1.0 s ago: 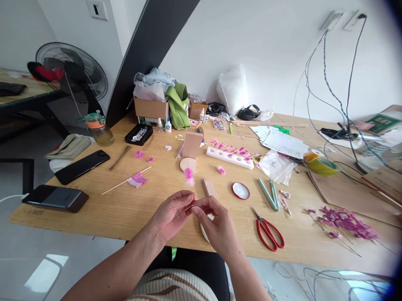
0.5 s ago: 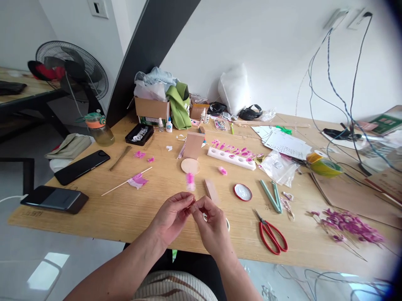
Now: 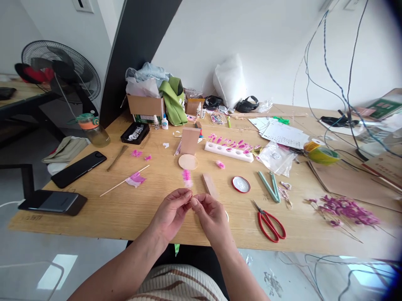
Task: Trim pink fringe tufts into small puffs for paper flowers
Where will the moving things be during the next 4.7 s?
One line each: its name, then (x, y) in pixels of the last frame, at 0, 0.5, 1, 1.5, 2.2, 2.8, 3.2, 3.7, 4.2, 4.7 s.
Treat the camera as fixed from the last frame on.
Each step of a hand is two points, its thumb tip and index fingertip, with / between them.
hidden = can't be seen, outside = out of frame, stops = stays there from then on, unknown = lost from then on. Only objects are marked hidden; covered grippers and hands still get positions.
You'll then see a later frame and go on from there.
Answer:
white-handled scissors: (220, 219) (220, 219) (220, 219) (220, 219) (204, 218) (207, 229) (208, 231) (211, 229) (209, 234) (207, 237)
pink and white fringe tuft: (187, 177) (192, 190) (196, 203) (195, 204) (182, 188) stops
left hand: (191, 194)/(188, 192) (170, 187)/(168, 181) (179, 199)/(187, 195) (182, 199)/(186, 205) (175, 194)/(173, 196) stops
right hand: (192, 200)/(191, 205) (212, 201)/(212, 211) (223, 206)/(224, 219) (226, 204)/(225, 214) (211, 222)/(211, 224) (201, 232)/(201, 241) (204, 230)/(202, 240) (207, 227)/(205, 239) (203, 234)/(206, 248) (200, 238)/(204, 252)

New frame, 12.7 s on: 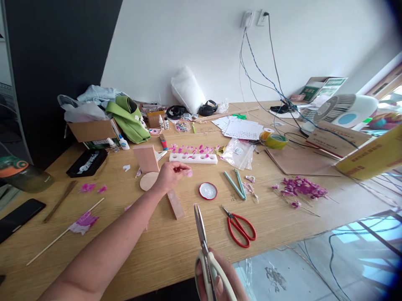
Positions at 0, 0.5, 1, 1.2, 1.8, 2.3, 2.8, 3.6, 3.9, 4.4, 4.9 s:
white-handled scissors: hidden (199, 286) (197, 300) (195, 300) (197, 295) (197, 297) (202, 296) outside outside outside outside
pink and white fringe tuft: (188, 172) (169, 206) (166, 221) (166, 227) (166, 233) (167, 233) (171, 233) (172, 244) (173, 246) (169, 242) (160, 239)
left hand: (189, 171)/(191, 171) (159, 206)/(159, 202) (151, 224)/(146, 216) (152, 228)/(148, 220) (152, 234)/(149, 228) (153, 234)/(150, 230) (158, 231)/(156, 225) (160, 241)/(163, 241) (159, 239)/(162, 245) (157, 238)/(159, 244) (152, 238)/(154, 242)

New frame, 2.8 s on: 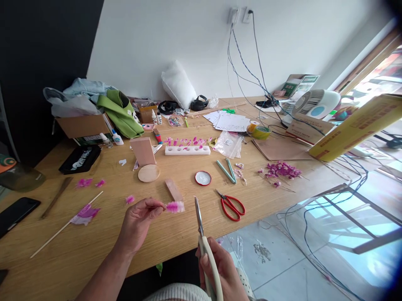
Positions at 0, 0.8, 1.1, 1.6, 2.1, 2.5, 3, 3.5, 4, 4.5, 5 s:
white-handled scissors: (205, 247) (206, 259) (207, 259) (217, 259) (201, 276) (175, 270) (167, 266) (163, 266) (166, 265) (202, 226) (198, 232)
pink and white fringe tuft: (175, 207) (177, 216) (179, 218) (176, 215) (169, 213) (163, 211) (158, 213) (157, 214) (159, 216) (156, 211) (159, 221)
left hand: (163, 209)/(160, 205) (165, 219)/(167, 220) (163, 218)/(166, 223) (161, 217)/(164, 223) (156, 218)/(158, 222) (151, 218)/(154, 220) (146, 218)/(149, 220) (145, 218)/(147, 222) (146, 220)/(149, 224) (141, 216)/(145, 220) (145, 224)/(150, 225)
right hand: (203, 252)/(201, 262) (201, 262)/(202, 273) (201, 262)/(201, 272) (213, 261)/(210, 267) (204, 273)/(199, 274) (180, 281)/(185, 289) (171, 274)/(177, 283) (165, 271)/(175, 283) (165, 268)/(176, 281) (206, 230)/(213, 235) (179, 218)/(173, 216)

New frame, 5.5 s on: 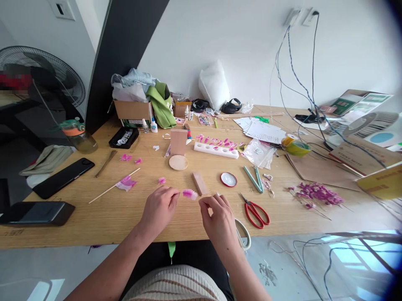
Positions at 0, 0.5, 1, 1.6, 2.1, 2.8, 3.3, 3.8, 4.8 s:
white-handled scissors: (239, 229) (239, 229) (239, 229) (239, 229) (239, 229) (239, 229) (239, 229) (225, 217) (215, 191)
pink and white fringe tuft: (190, 194) (185, 183) (187, 183) (194, 185) (195, 192) (195, 210) (185, 202) (184, 191) (191, 196)
left hand: (177, 194)/(180, 196) (183, 189)/(181, 188) (186, 193)/(186, 192) (192, 195)/(193, 196) (189, 196)/(188, 198) (184, 208)/(184, 215) (176, 203)/(172, 211) (176, 196)/(175, 201) (181, 201)/(180, 207)
right hand: (204, 201)/(200, 208) (185, 192)/(183, 196) (186, 194)/(185, 197) (193, 194)/(191, 199) (203, 198)/(202, 205) (212, 206)/(211, 218) (229, 206)/(230, 211) (233, 229)/(233, 226) (206, 196)/(221, 196)

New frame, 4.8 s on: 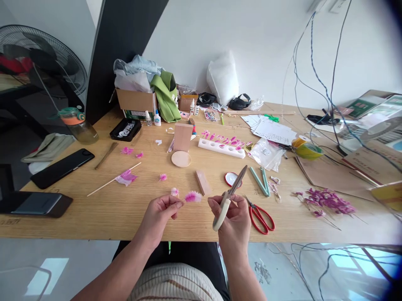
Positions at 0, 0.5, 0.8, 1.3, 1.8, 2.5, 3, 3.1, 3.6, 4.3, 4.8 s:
white-handled scissors: (227, 201) (230, 197) (224, 202) (237, 248) (210, 246) (211, 248) (211, 246) (210, 247) stops
pink and white fringe tuft: (193, 197) (199, 210) (198, 217) (187, 194) (190, 195) (192, 198) (193, 200) stops
left hand: (183, 203)/(181, 209) (188, 212)/(186, 216) (187, 220)/(184, 225) (179, 200)/(178, 205) (181, 201)/(179, 207) (182, 204)/(180, 211) (183, 206)/(181, 214) (182, 206)/(180, 213) (183, 208)/(182, 215) stops
right hand: (211, 200)/(227, 199) (213, 201)/(228, 196) (212, 208)/(223, 201) (230, 249)/(228, 238) (200, 244)/(212, 252) (199, 242)/(211, 251) (199, 242)/(211, 251) (199, 242)/(211, 251) (198, 244)/(212, 252) (199, 241)/(209, 252) (198, 242)/(208, 252)

